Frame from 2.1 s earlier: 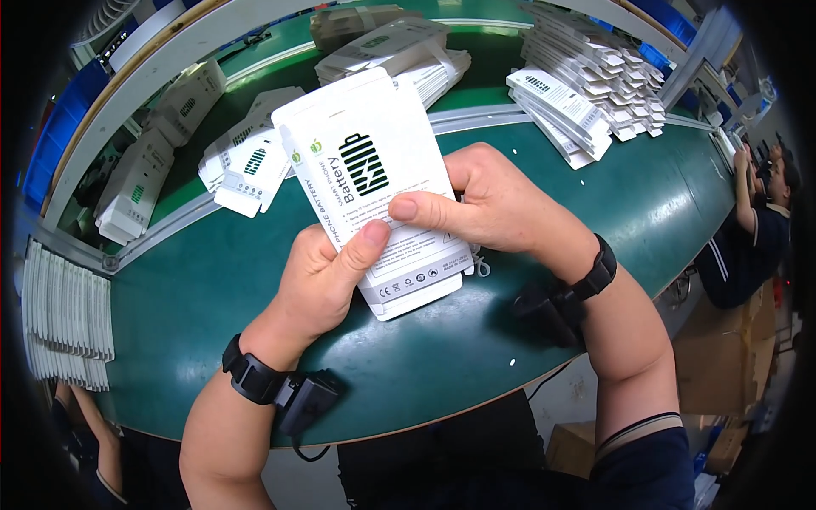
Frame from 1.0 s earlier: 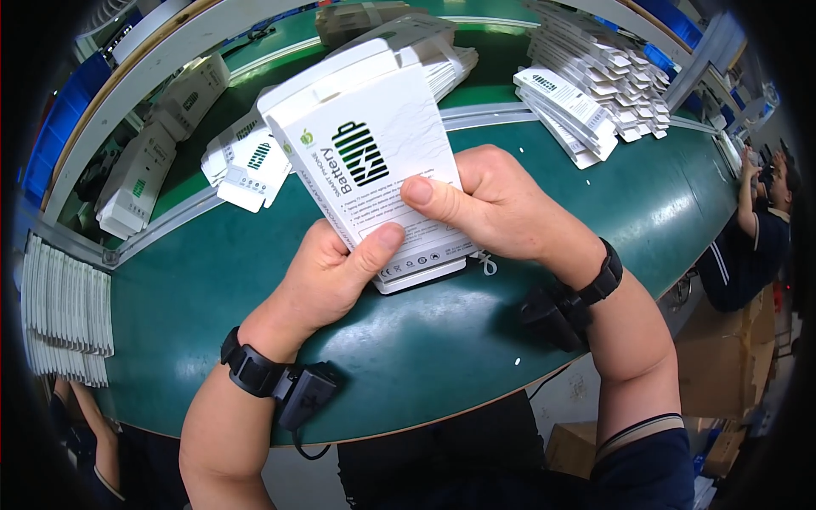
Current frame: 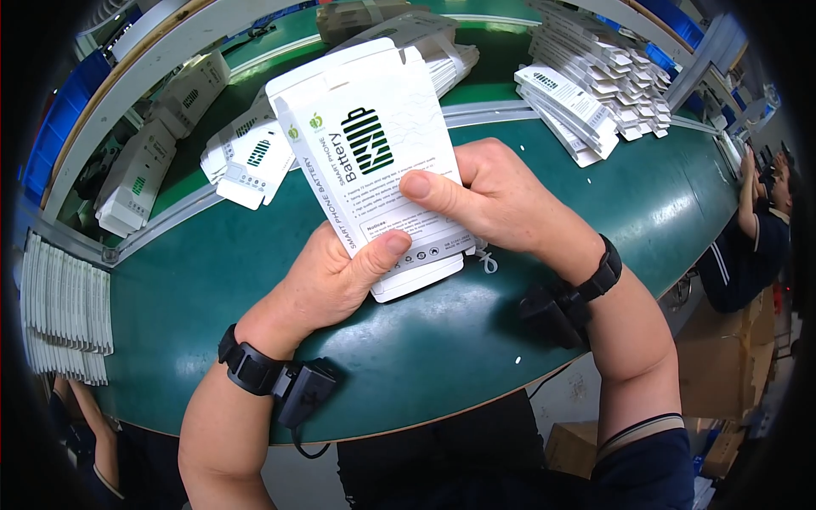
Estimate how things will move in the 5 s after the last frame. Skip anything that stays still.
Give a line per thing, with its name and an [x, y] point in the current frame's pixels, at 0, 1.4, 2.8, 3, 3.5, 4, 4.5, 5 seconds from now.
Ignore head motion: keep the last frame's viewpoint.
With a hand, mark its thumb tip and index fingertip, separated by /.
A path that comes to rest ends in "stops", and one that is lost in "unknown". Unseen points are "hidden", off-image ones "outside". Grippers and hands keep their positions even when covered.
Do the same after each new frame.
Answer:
right hand: [401, 185]/[400, 191] [399, 208]/[395, 195] [400, 212]/[400, 207] [398, 212]/[402, 210] [399, 205]/[401, 211] [398, 209]/[401, 203] [398, 210]/[402, 199] [397, 209]/[398, 195]

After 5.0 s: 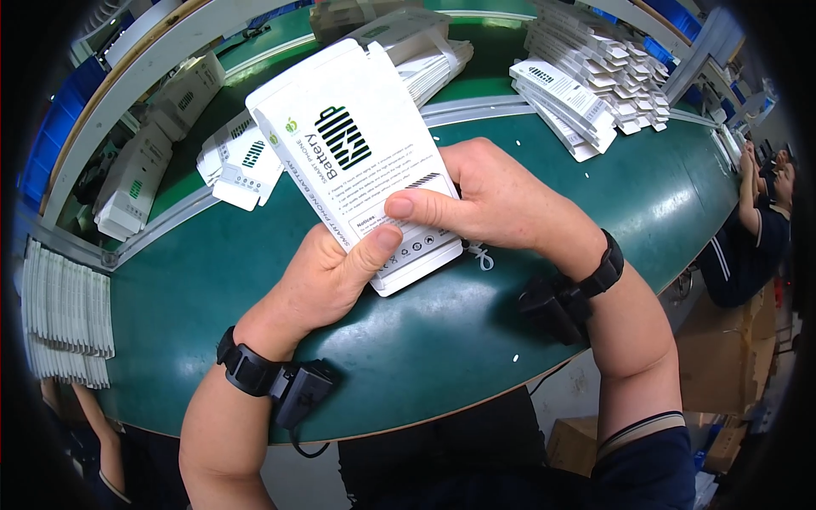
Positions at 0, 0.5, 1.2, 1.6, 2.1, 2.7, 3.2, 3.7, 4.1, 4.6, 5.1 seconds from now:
white battery packaging box: [356, 166] [386, 168] [388, 177] [388, 180] [390, 168] [385, 160] [375, 173] [415, 208] [412, 208] [423, 235] [410, 215]
left hand: [393, 231]/[415, 202] [404, 225]/[431, 212] [408, 230]/[425, 210] [403, 230]/[425, 216] [388, 212]/[418, 213] [349, 182]/[329, 137] [352, 196]/[282, 127] [377, 209]/[343, 144] [362, 195]/[342, 164] [375, 205]/[362, 169] [352, 183]/[342, 159]
right hand: [389, 208]/[392, 193] [410, 207]/[415, 194] [407, 209]/[413, 197] [408, 211]/[413, 200] [407, 212]/[407, 197] [406, 220]/[406, 198] [401, 187]/[401, 98] [407, 165]/[411, 79] [416, 152]/[417, 107] [406, 167]/[405, 153] [410, 157]/[405, 114]

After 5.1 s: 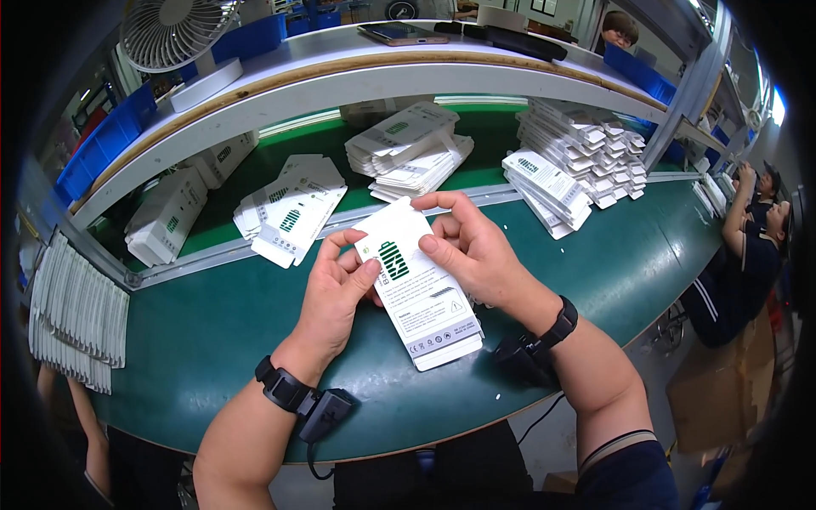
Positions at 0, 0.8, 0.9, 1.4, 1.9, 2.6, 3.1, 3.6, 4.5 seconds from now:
white battery packaging box: [418, 284] [416, 290] [416, 292] [418, 293] [417, 301] [420, 341] [411, 368] [405, 326] [399, 259]
left hand: [376, 257]/[367, 236] [381, 262]/[352, 214] [382, 262]/[362, 219] [381, 265]/[370, 230] [374, 262]/[366, 246] [400, 284]/[401, 284] [417, 319]/[409, 326] [394, 288]/[405, 267] [408, 309]/[377, 220]
right hand: [421, 242]/[418, 207] [418, 242]/[417, 218] [419, 239]/[418, 219] [418, 245]/[422, 221] [416, 251]/[421, 216] [417, 262]/[422, 262] [412, 299]/[409, 295] [424, 272]/[416, 246] [437, 223]/[431, 195]

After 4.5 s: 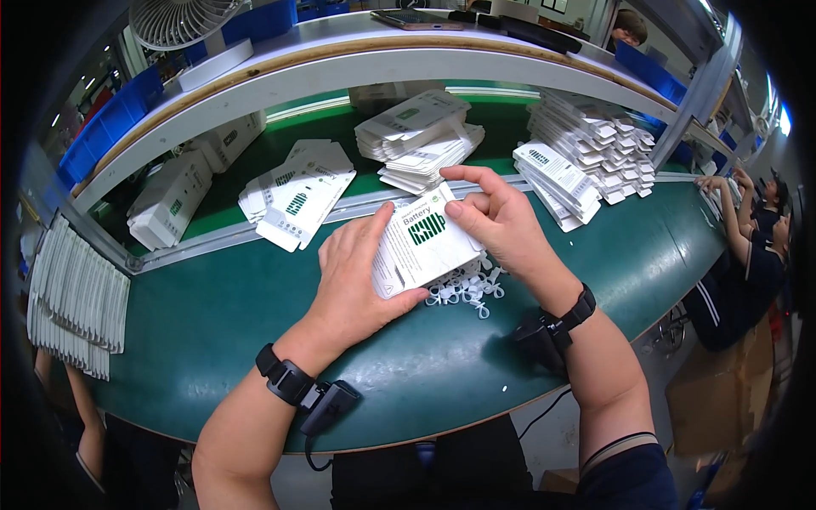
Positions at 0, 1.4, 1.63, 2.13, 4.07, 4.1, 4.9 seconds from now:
white battery packaging box: [408, 245] [396, 242] [399, 243] [399, 257] [392, 254] [395, 254] [419, 295]
left hand: [415, 297]/[386, 205] [405, 291]/[383, 207] [401, 295]/[377, 207] [412, 306]/[384, 216] [391, 253]/[348, 184] [384, 248]/[348, 186] [381, 248]/[367, 226]
right hand: [448, 209]/[442, 181] [450, 210]/[435, 192] [449, 208]/[431, 193] [443, 220]/[428, 204] [444, 219]/[421, 190] [446, 217]/[422, 189] [441, 227]/[413, 221]

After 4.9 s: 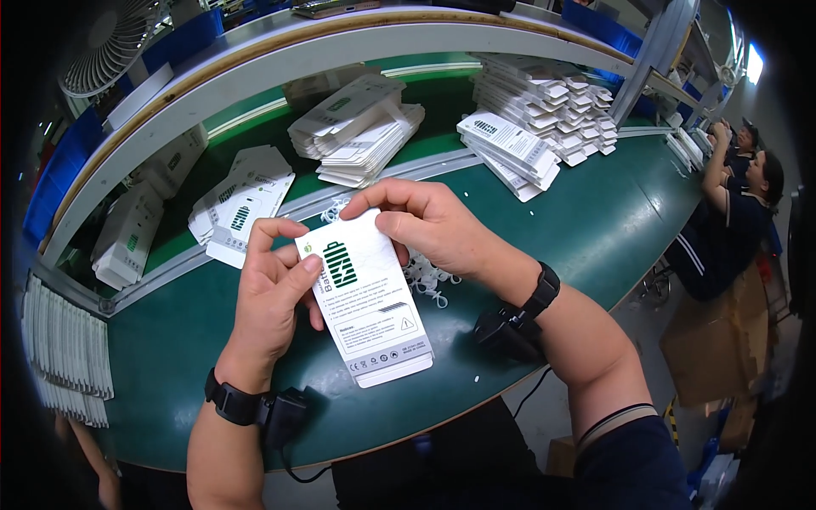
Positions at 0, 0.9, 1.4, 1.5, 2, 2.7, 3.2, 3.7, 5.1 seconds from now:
white battery packaging box: [365, 296] [425, 138] [502, 133] [489, 134] [515, 134] stops
white battery packaging box: [247, 218] [247, 218] [247, 218] [247, 218] [249, 219] [246, 218] [374, 237] [347, 297] [394, 334]
left hand: [317, 254]/[303, 232] [288, 230]/[284, 212] [246, 224]/[240, 206] [245, 230]/[228, 204] [264, 250]/[227, 213] [216, 231]/[209, 207] [322, 265]/[332, 230] [294, 254]/[374, 266] [331, 259]/[360, 259]
right hand: [378, 220]/[348, 219] [445, 178]/[436, 127] [504, 139]/[502, 113] [485, 139]/[481, 115] [401, 223]/[387, 197] [392, 220]/[371, 186] [379, 202]/[386, 125] [373, 250]/[353, 191] [354, 276]/[349, 258]

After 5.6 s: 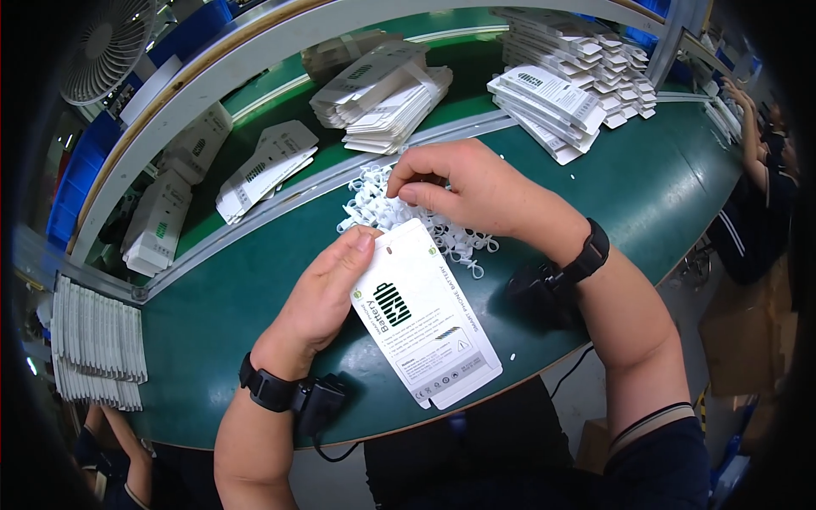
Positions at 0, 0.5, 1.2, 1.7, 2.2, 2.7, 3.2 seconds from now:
white battery packaging box: [422, 314] [436, 320] [436, 324] [436, 324] [455, 309] [452, 304] [423, 264]
left hand: [366, 235]/[396, 245] [398, 262]/[408, 258] [406, 273]/[409, 264] [406, 273]/[408, 263] [421, 253]/[421, 244] [417, 250]/[421, 241] [344, 213]/[365, 210]
right hand: [402, 203]/[397, 190] [406, 221]/[405, 212] [448, 176]/[438, 170] [456, 152]/[447, 143] [481, 168]/[481, 157] [465, 170]/[467, 161] [453, 170]/[455, 161]

